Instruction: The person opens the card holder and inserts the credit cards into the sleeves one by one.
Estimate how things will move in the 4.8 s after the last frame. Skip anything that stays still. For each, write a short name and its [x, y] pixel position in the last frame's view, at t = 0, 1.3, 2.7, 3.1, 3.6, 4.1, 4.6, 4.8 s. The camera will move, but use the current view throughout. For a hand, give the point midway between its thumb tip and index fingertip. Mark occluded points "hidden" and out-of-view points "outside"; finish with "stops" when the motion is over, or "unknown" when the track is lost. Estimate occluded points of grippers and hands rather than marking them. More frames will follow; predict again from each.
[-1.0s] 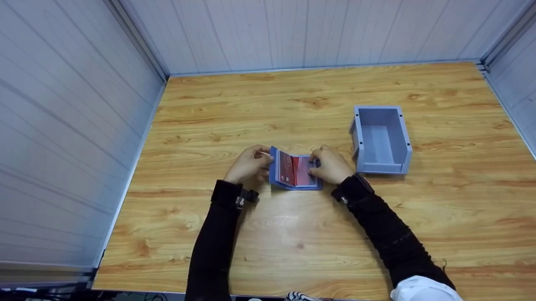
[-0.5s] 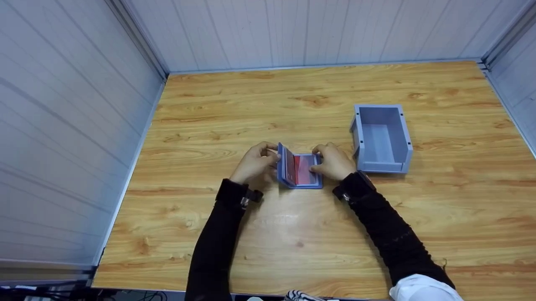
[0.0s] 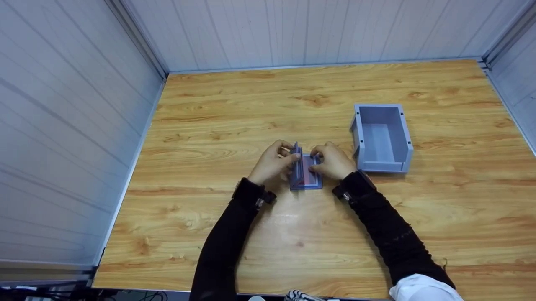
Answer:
left hand: [293, 151] [303, 167] stops
right hand: [308, 161] [316, 156] [319, 165] [314, 166] [308, 167] stops

